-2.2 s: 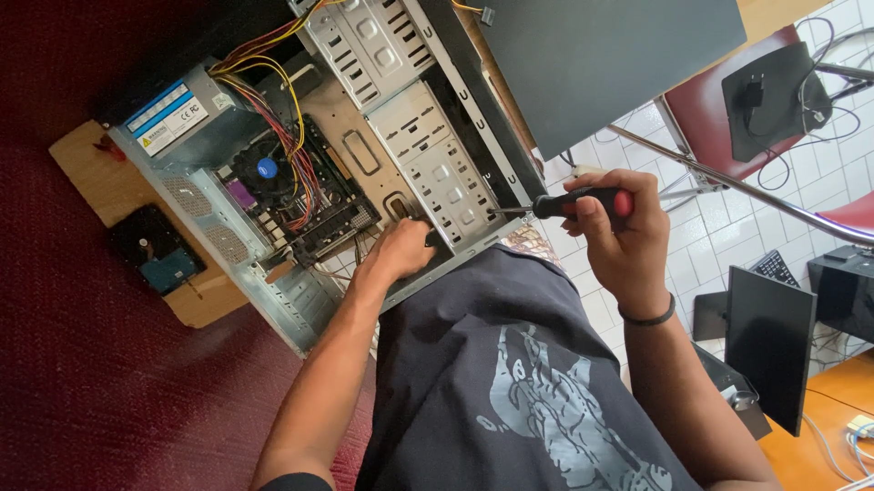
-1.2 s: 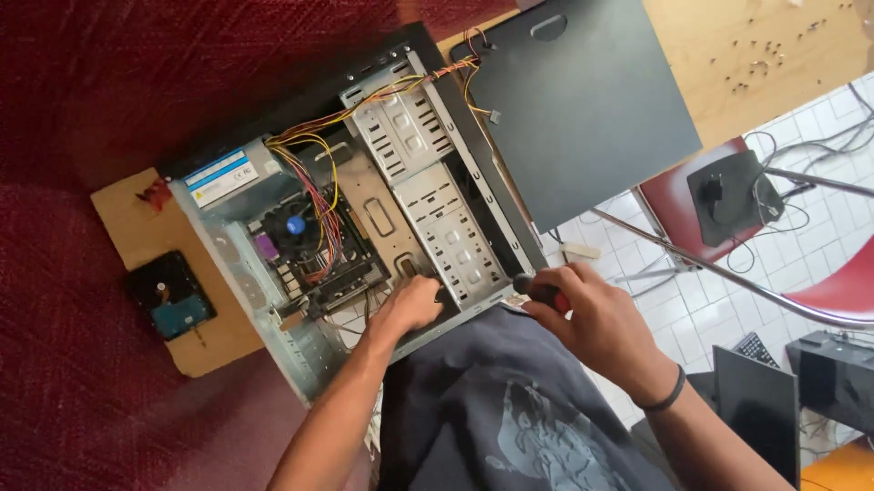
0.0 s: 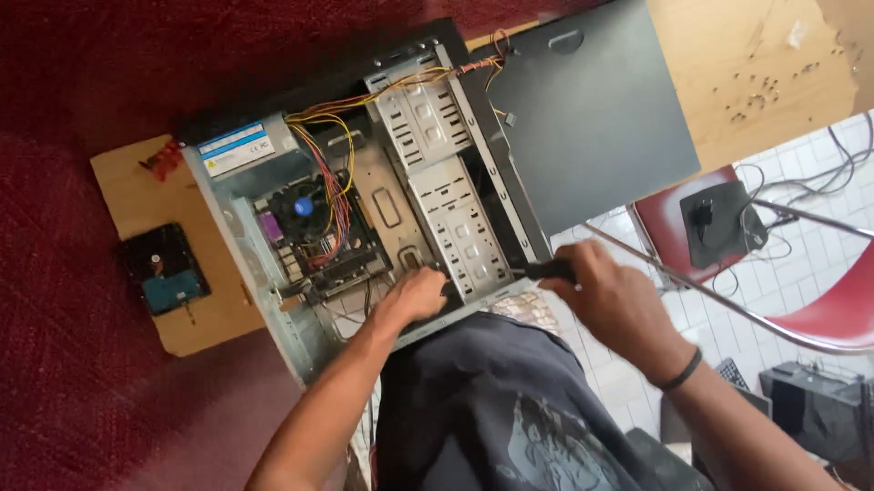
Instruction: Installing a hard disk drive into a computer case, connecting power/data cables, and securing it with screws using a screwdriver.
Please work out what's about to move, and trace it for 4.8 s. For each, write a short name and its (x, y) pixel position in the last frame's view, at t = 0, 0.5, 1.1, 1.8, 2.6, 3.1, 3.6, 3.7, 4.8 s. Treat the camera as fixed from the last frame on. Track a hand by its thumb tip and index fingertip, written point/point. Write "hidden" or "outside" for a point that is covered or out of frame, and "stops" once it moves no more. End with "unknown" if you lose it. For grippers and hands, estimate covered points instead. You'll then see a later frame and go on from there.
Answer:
left hand: (442, 295)/(433, 298) (441, 290)/(433, 294) (441, 286)/(433, 296) (442, 294)/(434, 294) (438, 290)/(431, 296) (439, 286)/(431, 295) (519, 287)/(515, 261) (514, 274)/(515, 264) (501, 271)/(501, 274)
right hand: (550, 285)/(560, 255) (549, 285)/(556, 242) (536, 299)/(532, 249) (550, 286)/(548, 245) (547, 285)/(562, 247) (545, 288)/(550, 255) (538, 295)/(553, 255) (528, 306)/(531, 270) (534, 285)/(553, 274)

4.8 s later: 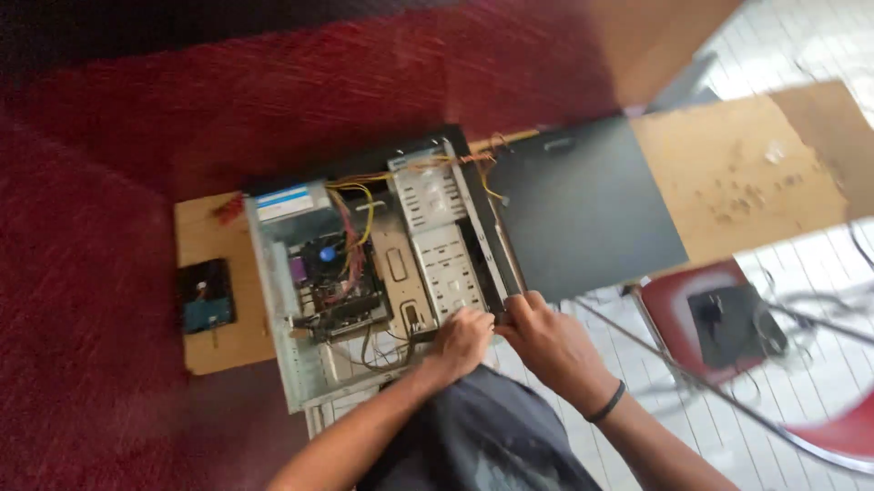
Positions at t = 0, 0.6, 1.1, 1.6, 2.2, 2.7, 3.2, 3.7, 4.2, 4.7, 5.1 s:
black and red screwdriver: (503, 319) (501, 322) (497, 323) (488, 327) (497, 318) (504, 317) (495, 326) (497, 335) (503, 331) (494, 337) (498, 337)
left hand: (487, 336)/(487, 338) (484, 329)/(485, 320) (504, 335)/(495, 324) (496, 346)/(493, 316) (447, 373)/(438, 328) (444, 373)/(439, 328) (445, 373)/(437, 325) (443, 371)/(435, 325) (444, 364)/(442, 332) (442, 364)/(441, 332) (438, 359)/(438, 326)
right hand: (499, 336)/(516, 329) (502, 330)/(509, 326) (505, 342)/(520, 319) (484, 337)/(515, 324) (484, 314)/(519, 317) (492, 317)/(529, 319) (485, 335)/(514, 324) (496, 362)/(513, 340) (498, 333)/(509, 337) (497, 359)/(505, 343) (497, 361)/(508, 346)

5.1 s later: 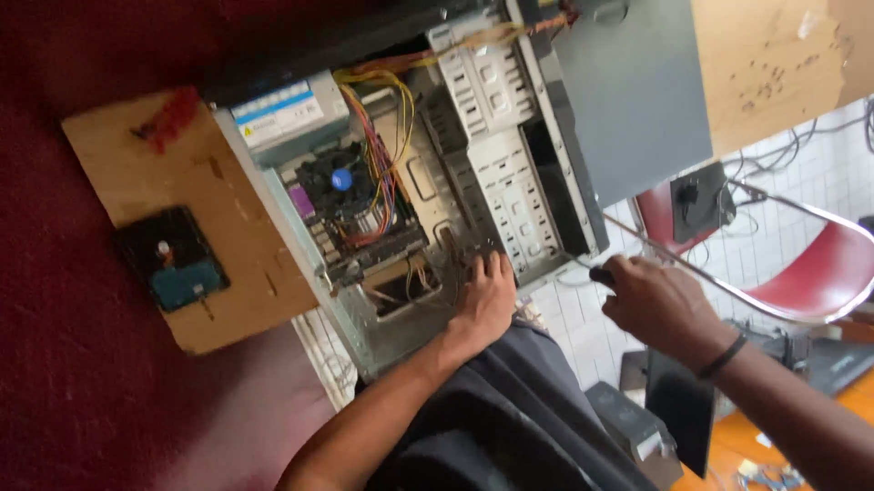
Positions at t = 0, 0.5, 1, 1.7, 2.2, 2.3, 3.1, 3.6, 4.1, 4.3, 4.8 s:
black and red screwdriver: (601, 276) (602, 251) (613, 257) (623, 263) (648, 280) (671, 305) (564, 251) (565, 250) (560, 246) (561, 247) (652, 255)
left hand: (504, 294)/(501, 260) (500, 292)/(504, 257) (503, 284)/(505, 252) (504, 295)/(507, 253) (495, 266)/(490, 249) (494, 269)/(490, 242) (499, 264)/(491, 258) (504, 263)/(492, 261) (498, 265)/(492, 256) (496, 267)/(491, 255) (496, 267)/(473, 253)
right hand: (609, 304)/(613, 284) (605, 264)/(602, 256) (616, 263)/(623, 260) (623, 251)/(622, 266) (661, 289)/(646, 291) (677, 306)/(660, 297) (530, 276)/(561, 264) (532, 276)/(560, 263) (530, 276)/(556, 266) (529, 277)/(557, 267) (632, 291)/(662, 256)

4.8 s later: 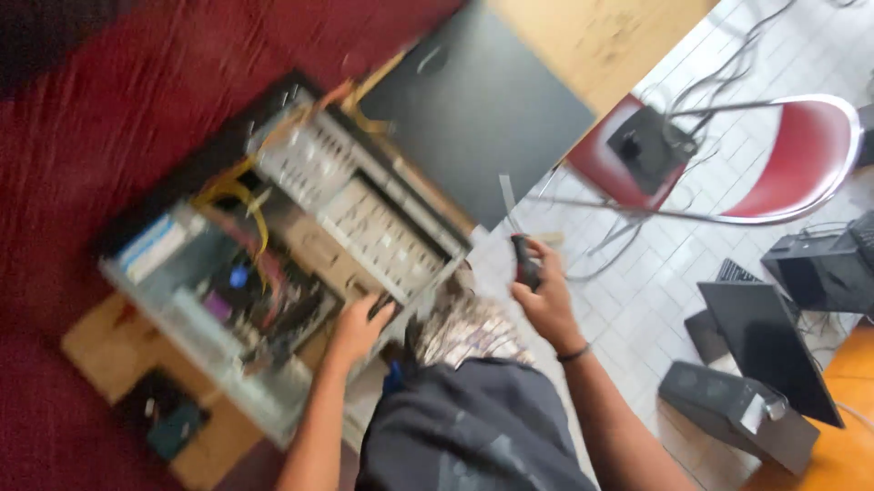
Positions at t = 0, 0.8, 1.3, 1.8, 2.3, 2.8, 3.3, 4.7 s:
black and red screwdriver: (520, 243) (701, 78) (580, 59) (606, 65) (629, 105) (543, 204) (570, 257) (427, 295)
small metal screw: hidden hidden hidden hidden hidden (434, 256) (345, 288) (310, 274)
right hand: (516, 281)/(532, 240) (731, 45)/(737, 48) (573, 56)/(575, 60) (591, 40)/(596, 49) (603, 117)/(618, 105) (587, 146)/(590, 156) (690, 265)/(690, 265) (472, 334)/(501, 266)

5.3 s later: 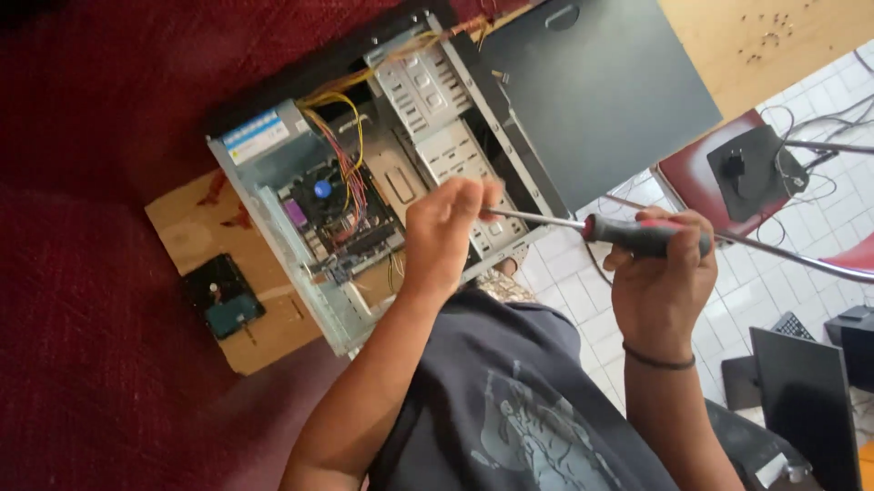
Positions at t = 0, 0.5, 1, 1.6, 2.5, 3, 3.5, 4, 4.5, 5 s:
black and red screwdriver: (615, 232) (641, 199) (613, 209) (600, 235) (555, 227) (542, 228) (525, 233) (516, 235) stops
small metal screw: (485, 210) (537, 174) (501, 193) (509, 235) (482, 239) (476, 244) (468, 247) (468, 248) hidden hidden
left hand: (475, 192)/(493, 205) (328, 317)/(383, 291) (429, 390)/(468, 394) (464, 264)/(452, 227) (468, 258)/(457, 270) (469, 263)/(462, 267) (468, 262)/(461, 268) (470, 262)/(462, 270) (467, 261)/(460, 265) (464, 261)/(460, 261)
right hand: (690, 231)/(676, 223) (699, 197)/(688, 197) (671, 204)/(661, 201) (634, 223)/(652, 222) (573, 215)/(590, 202) (556, 220)/(571, 203) (534, 229)/(547, 203) (524, 251)/(527, 215) (515, 244)/(515, 198) (514, 255)/(507, 193)

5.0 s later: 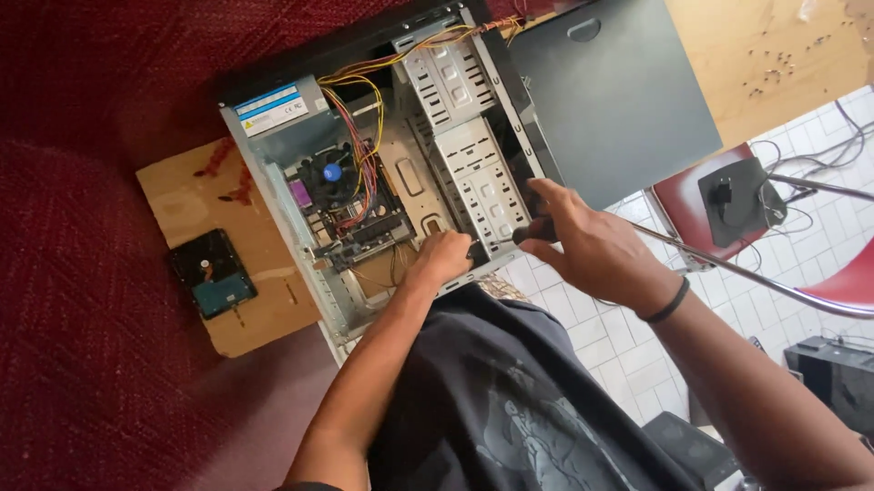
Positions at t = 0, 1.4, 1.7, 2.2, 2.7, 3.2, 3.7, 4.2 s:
black and red screwdriver: (533, 230) (533, 238) (536, 232) (539, 230) (544, 230) (533, 245) (527, 246) (515, 244)
right hand: (532, 253)/(530, 191) (529, 247)/(551, 217) (525, 239)/(548, 211) (537, 241)/(554, 216) (543, 238)/(558, 204) (533, 261)/(549, 225) (525, 264)/(536, 228) (507, 250)/(538, 231)

